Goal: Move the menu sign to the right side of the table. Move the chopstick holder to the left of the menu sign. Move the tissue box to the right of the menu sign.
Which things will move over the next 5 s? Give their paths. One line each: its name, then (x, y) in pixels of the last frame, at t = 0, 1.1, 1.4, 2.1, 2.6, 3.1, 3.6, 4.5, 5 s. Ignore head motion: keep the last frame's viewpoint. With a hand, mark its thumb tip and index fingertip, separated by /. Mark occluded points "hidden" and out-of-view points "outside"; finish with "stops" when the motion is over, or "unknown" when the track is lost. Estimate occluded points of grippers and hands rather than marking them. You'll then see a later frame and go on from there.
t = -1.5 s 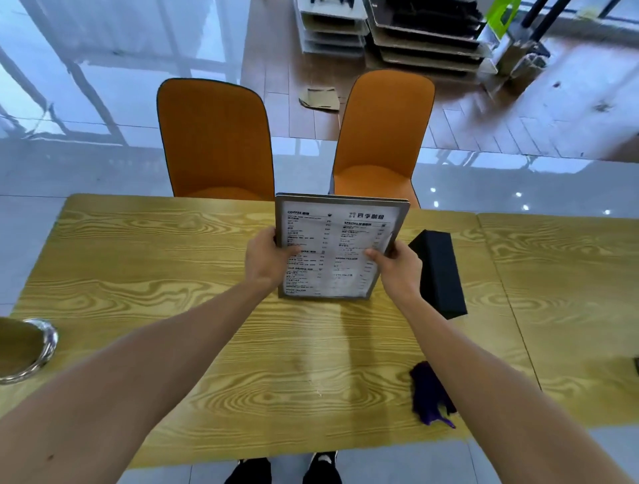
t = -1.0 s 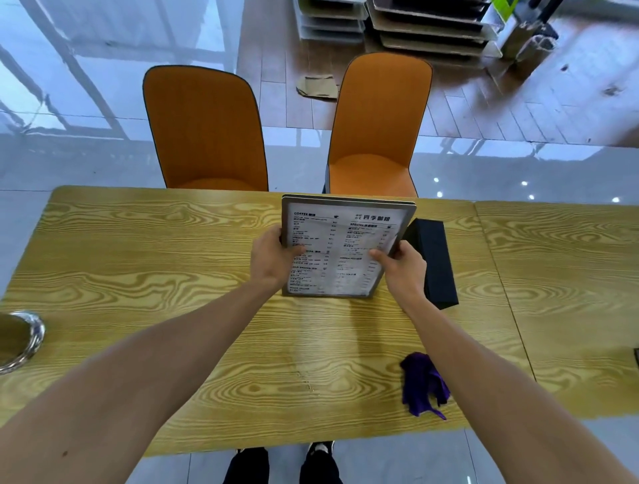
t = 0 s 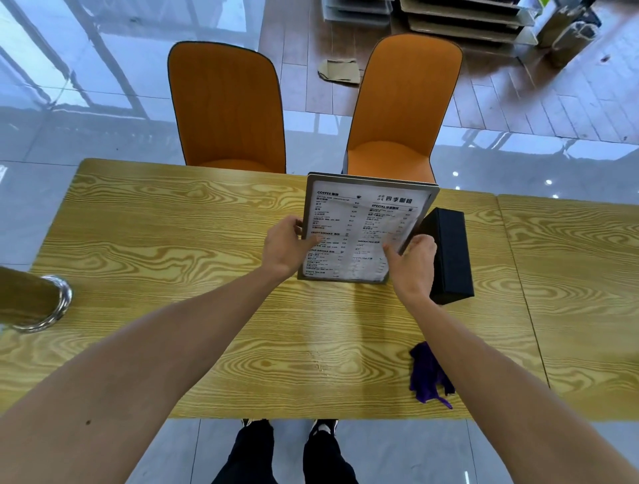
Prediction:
metal chopstick holder: (28, 299) (28, 299) (28, 299) (83, 260) (217, 243) (263, 255) stops
purple cloth: (429, 374) (429, 374) (429, 374) (429, 374) (429, 374) (429, 374) (429, 374) (438, 369) (355, 356)
left hand: (322, 236)/(308, 229) outside outside (32, 271)/(5, 254) (192, 255)/(176, 225) (250, 269)/(239, 239) (265, 302)/(247, 294) (422, 377)/(429, 348) (349, 373)/(348, 344)
right hand: (386, 241)/(410, 241) (50, 282)/(70, 224) outside/(11, 246) (34, 265)/(43, 233) (196, 247)/(210, 219) (253, 264)/(266, 239) (311, 295)/(312, 302) (418, 384)/(446, 358) (357, 370)/(362, 341)

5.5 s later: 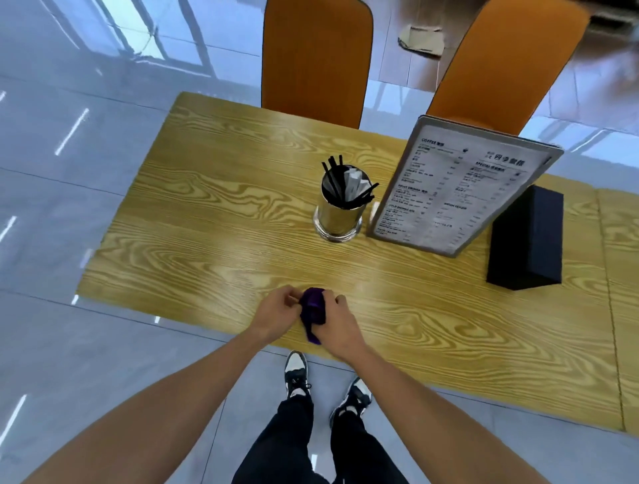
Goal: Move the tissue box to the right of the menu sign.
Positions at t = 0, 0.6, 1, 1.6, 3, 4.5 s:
black tissue box: (527, 239) (527, 239) (527, 239) (531, 236) (534, 276) (527, 251)
purple cloth: (313, 309) (236, 291) (244, 288) stops
left hand: (297, 308)/(304, 302) (237, 274)/(230, 266) (337, 250)/(330, 244) (514, 257)/(494, 246) (493, 277)/(481, 272) (472, 271)/(456, 252)
right hand: (312, 325)/(320, 298) (238, 308)/(245, 281) (367, 261)/(381, 254) (533, 242)/(549, 257) (567, 265)/(577, 284) (547, 267)/(552, 279)

